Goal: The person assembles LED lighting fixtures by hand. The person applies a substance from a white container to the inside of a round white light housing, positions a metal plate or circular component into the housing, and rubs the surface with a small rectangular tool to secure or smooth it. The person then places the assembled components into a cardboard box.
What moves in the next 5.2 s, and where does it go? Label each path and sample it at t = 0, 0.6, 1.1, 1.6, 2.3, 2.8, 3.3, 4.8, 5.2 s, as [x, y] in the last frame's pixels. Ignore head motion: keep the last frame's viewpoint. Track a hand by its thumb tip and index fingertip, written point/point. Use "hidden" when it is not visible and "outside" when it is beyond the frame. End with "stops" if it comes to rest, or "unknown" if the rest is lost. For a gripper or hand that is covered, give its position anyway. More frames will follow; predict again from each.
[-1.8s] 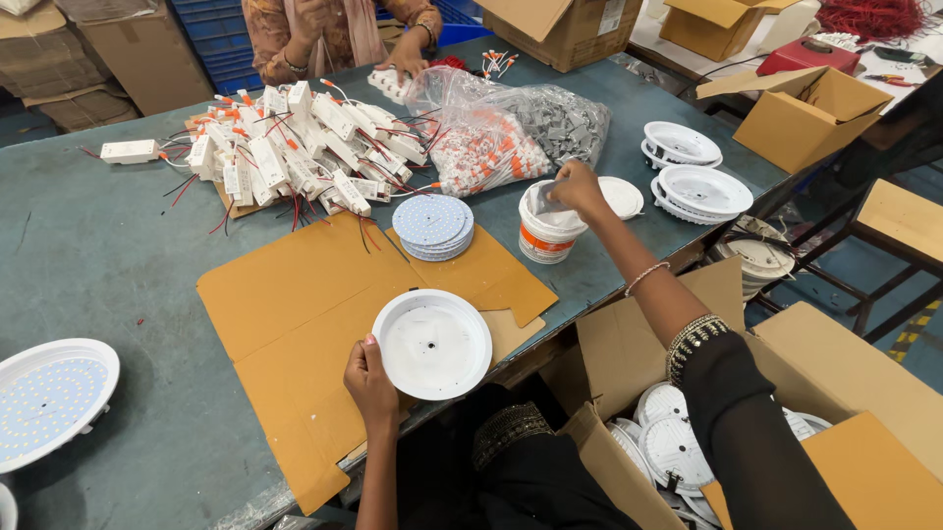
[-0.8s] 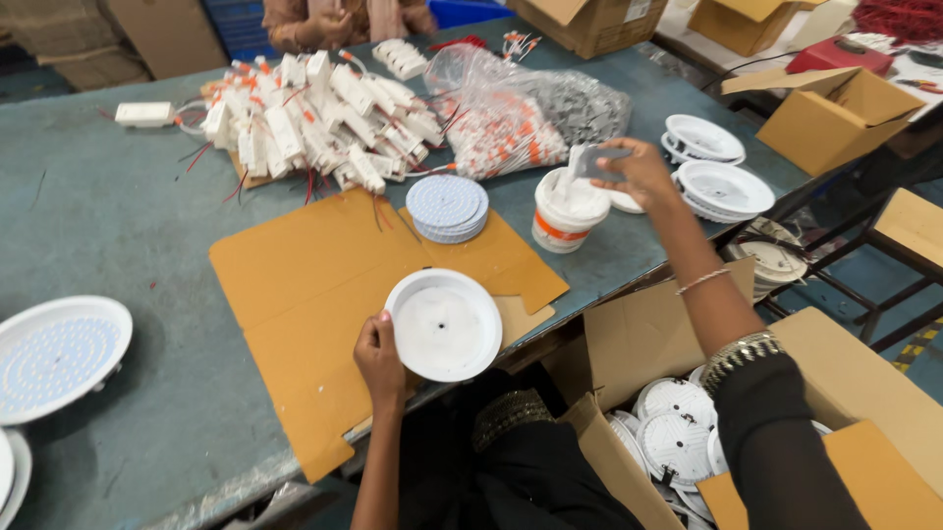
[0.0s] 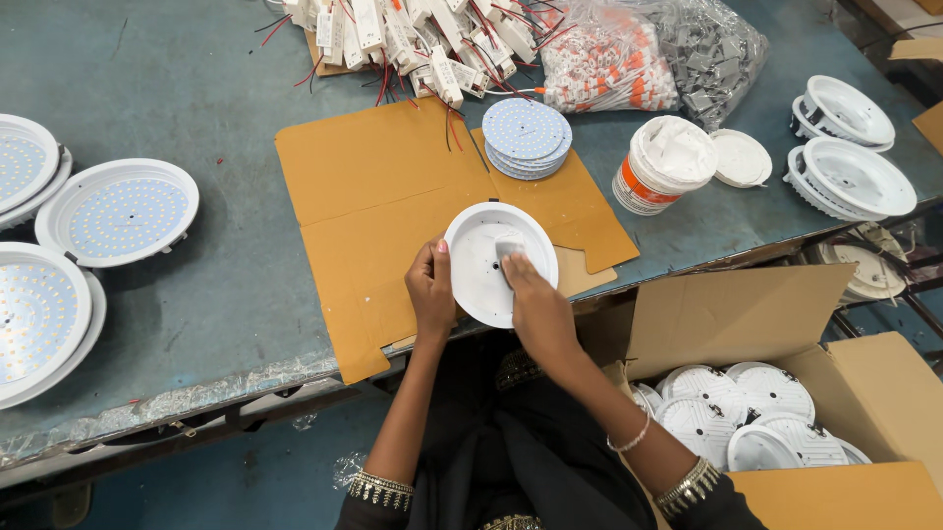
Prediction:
small rectangular metal scraper: [510, 256] [516, 266] [493, 255] [472, 247] [703, 122] [659, 154] [667, 140] [468, 280] [496, 308]
round LED plate with metal back: [525, 128] [525, 128] [525, 128] [525, 128] [525, 128] [530, 130] [531, 129] [475, 285] [468, 293]
left hand: [440, 243]/[457, 241] [442, 244]/[458, 251] [442, 244]/[457, 251] [441, 244]/[456, 254] [482, 144]/[439, 121] [566, 137]/[495, 82] [572, 143]/[506, 78] [421, 286]/[479, 247] [420, 287]/[469, 252]
right hand: [520, 284]/[504, 254] [536, 283]/[512, 264] [509, 274]/[494, 244] [486, 263]/[470, 243] [710, 131]/[716, 102] [663, 160]/[649, 141] [666, 137]/[677, 120] [491, 325]/[471, 290] [515, 326]/[497, 300]

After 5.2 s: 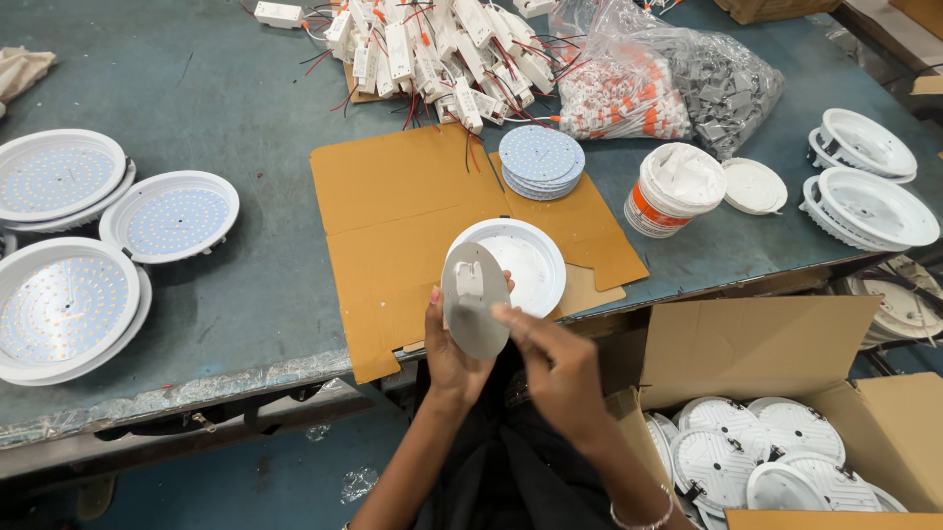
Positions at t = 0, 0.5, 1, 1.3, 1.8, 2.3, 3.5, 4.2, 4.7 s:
small rectangular metal scraper: [501, 314] [516, 301] [526, 289] [531, 301] [521, 321] [538, 295] [535, 306] [537, 267] [527, 323]
round LED plate with metal back: [476, 300] [489, 309] [496, 308] [499, 306] [500, 301] [507, 304] [503, 297] [497, 288] [486, 286]
left hand: [431, 292]/[479, 264] [462, 306]/[492, 281] [482, 315]/[490, 264] [489, 309]/[491, 261] [463, 286]/[508, 279] [455, 274]/[508, 265] [480, 304]/[489, 253] [464, 301]/[488, 257] [447, 298]/[477, 254]
right hand: [519, 332]/[502, 307] [510, 308]/[502, 286] [520, 293]/[517, 274] [518, 304]/[518, 283] [521, 332]/[505, 307] [549, 302]/[535, 286] [534, 315]/[530, 293] [537, 273]/[529, 255] [535, 329]/[521, 310]

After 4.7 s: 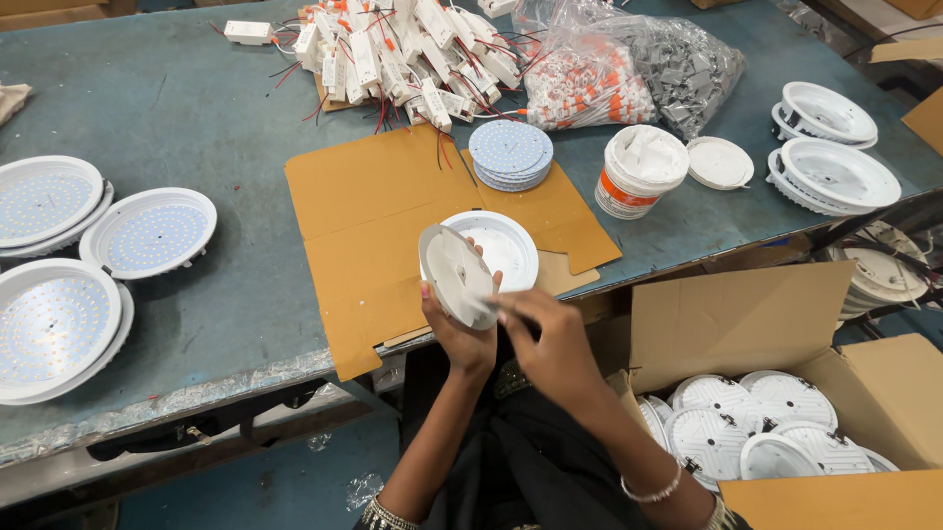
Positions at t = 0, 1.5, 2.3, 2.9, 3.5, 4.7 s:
small rectangular metal scraper: [498, 308] [464, 277] [571, 211] [567, 215] [567, 215] [364, 273]
round white light housing: [485, 258] [485, 258] [485, 258] [480, 265] [322, 285] hidden
round LED plate with metal back: [458, 275] [470, 259] [491, 252] [482, 266] [327, 284] hidden
left hand: [421, 290]/[450, 246] [441, 273]/[490, 246] [517, 279]/[502, 227] [448, 262]/[409, 244] [291, 318]/[276, 315] [350, 288]/[354, 307]
right hand: [506, 313]/[491, 295] [473, 303]/[464, 262] [572, 211]/[567, 212] [569, 216]/[569, 214] [568, 216]/[569, 208] [671, 335]/[666, 333]

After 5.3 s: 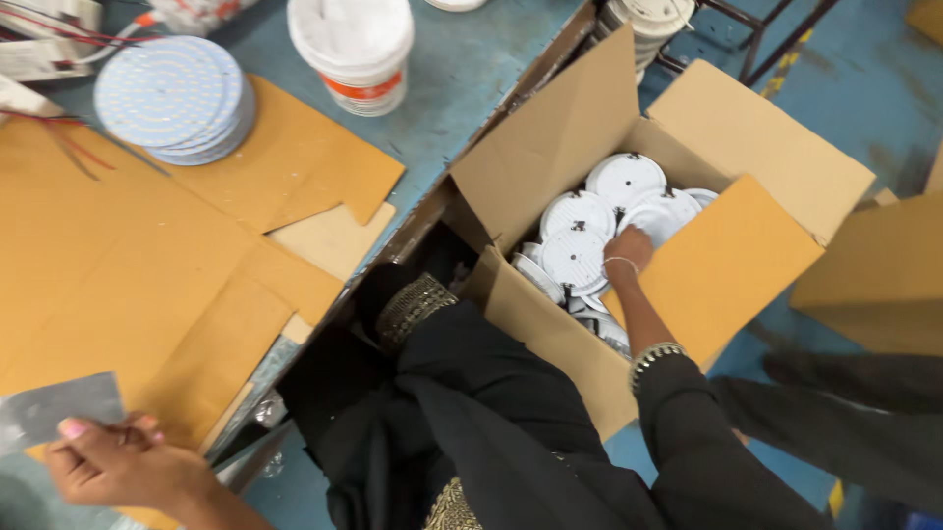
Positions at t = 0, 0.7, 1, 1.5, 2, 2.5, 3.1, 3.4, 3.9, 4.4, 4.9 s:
small rectangular metal scraper: [62, 409] [98, 382] [95, 389] [279, 234] [286, 173] [283, 176] [283, 183] [287, 185] [300, 179] [308, 180] [308, 183]
round white light housing: [650, 228] [341, 261] [220, 285] [211, 295] [222, 283] stops
left hand: [59, 427]/[115, 447] [109, 400]/[150, 405] [109, 407]/[150, 404] [178, 334]/[216, 322] [140, 329]/[185, 348] [135, 329]/[180, 341] [126, 350]/[164, 362] [236, 386]/[247, 405] [331, 425]/[305, 418] [279, 452]/[291, 448] [383, 428]/[353, 401]
right hand: [616, 231]/[625, 230] [467, 278]/[446, 275] [331, 291]/[305, 294] [297, 248]/[279, 233] [304, 182]/[291, 172] [301, 184]/[287, 172] [300, 188]/[286, 182] [305, 188]/[292, 183] [311, 181]/[309, 176] [319, 180]/[316, 175] [322, 186]/[316, 178]

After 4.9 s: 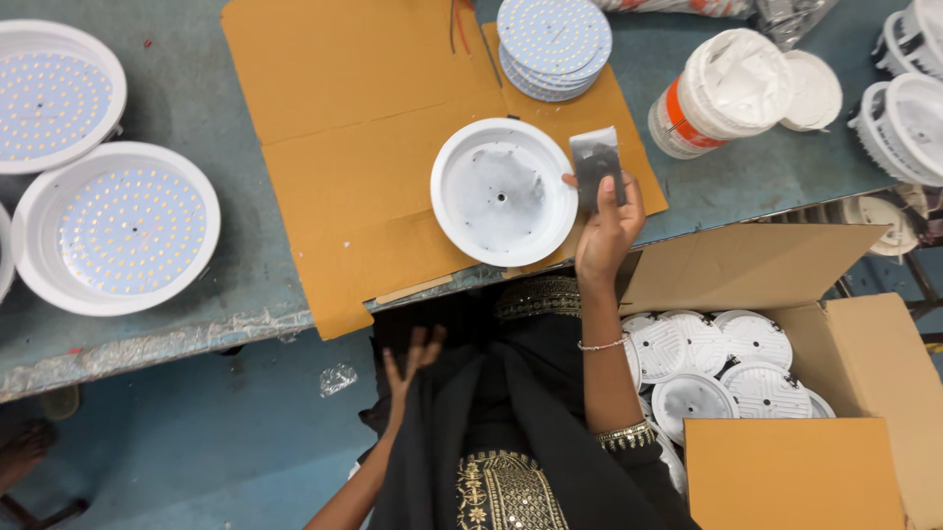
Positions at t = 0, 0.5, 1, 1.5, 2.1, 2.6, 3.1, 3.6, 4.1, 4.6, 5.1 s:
small rectangular metal scraper: [597, 168] [596, 171] [767, 67] [726, 88] [723, 83] [751, 53] [736, 61] [778, 53] [722, 62] [554, 126] [546, 145]
round white light housing: [504, 193] [504, 193] [504, 193] [504, 193] [504, 193] [499, 193] [507, 191] [496, 170] [495, 168] [488, 145] [497, 150]
left hand: [455, 382]/[456, 343] [326, 368]/[334, 365] [524, 520]/[599, 483] outside [502, 119]/[480, 73] [476, 112]/[461, 140] [501, 120]/[474, 140] [480, 91]/[460, 116] [470, 90]/[472, 109] [450, 70]/[441, 97] [475, 84]/[487, 73]
right hand: [609, 178]/[602, 168] [608, 179]/[599, 165] [785, 75]/[781, 59] [727, 94]/[708, 78] [718, 97]/[701, 81] [741, 39]/outside [729, 34]/[745, 23] [776, 35]/[789, 28] [745, 66]/[758, 40] [559, 147]/[559, 115] [549, 163]/[554, 139]

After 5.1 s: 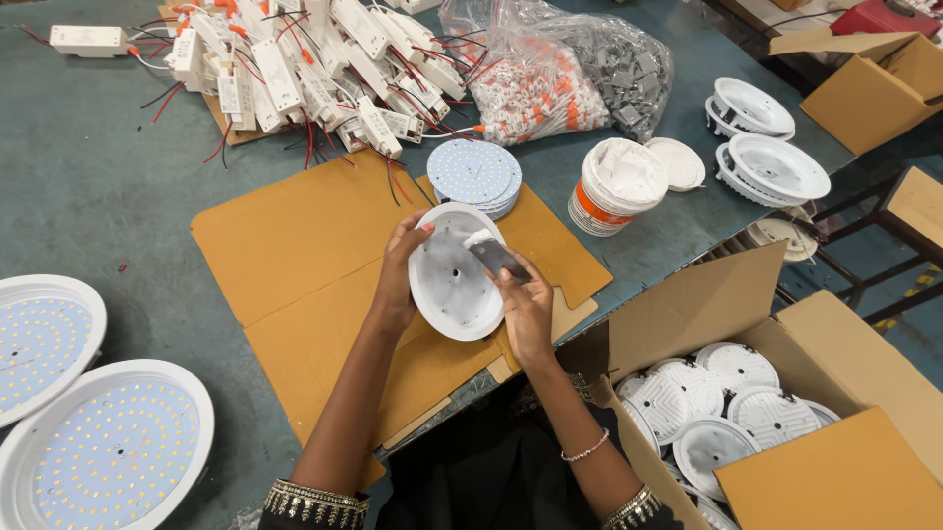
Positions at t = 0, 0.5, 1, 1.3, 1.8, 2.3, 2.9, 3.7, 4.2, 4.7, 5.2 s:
small rectangular metal scraper: [497, 256] [500, 259] [480, 264] [485, 282] [500, 294] [529, 258] [506, 251] [482, 307] [514, 276] [508, 270] [535, 270]
round white light housing: [457, 272] [457, 274] [471, 277] [474, 280] [479, 280] stops
left hand: [425, 226]/[430, 214] [424, 225]/[439, 212] [442, 233]/[453, 212] [453, 241]/[458, 214] [452, 241]/[464, 209] [469, 253]/[477, 210] [467, 246]/[477, 208] [451, 232]/[467, 206] [446, 230]/[461, 205] [454, 236]/[465, 207] [462, 246]/[468, 211]
right hand: [504, 270]/[501, 249] [506, 274]/[503, 251] [489, 292]/[479, 255] [504, 315]/[483, 280] [518, 314]/[510, 290] [522, 258]/[515, 262] [496, 257]/[496, 251] [503, 324]/[469, 310] [533, 291]/[511, 271] [519, 283]/[503, 264] [535, 280]/[526, 260]

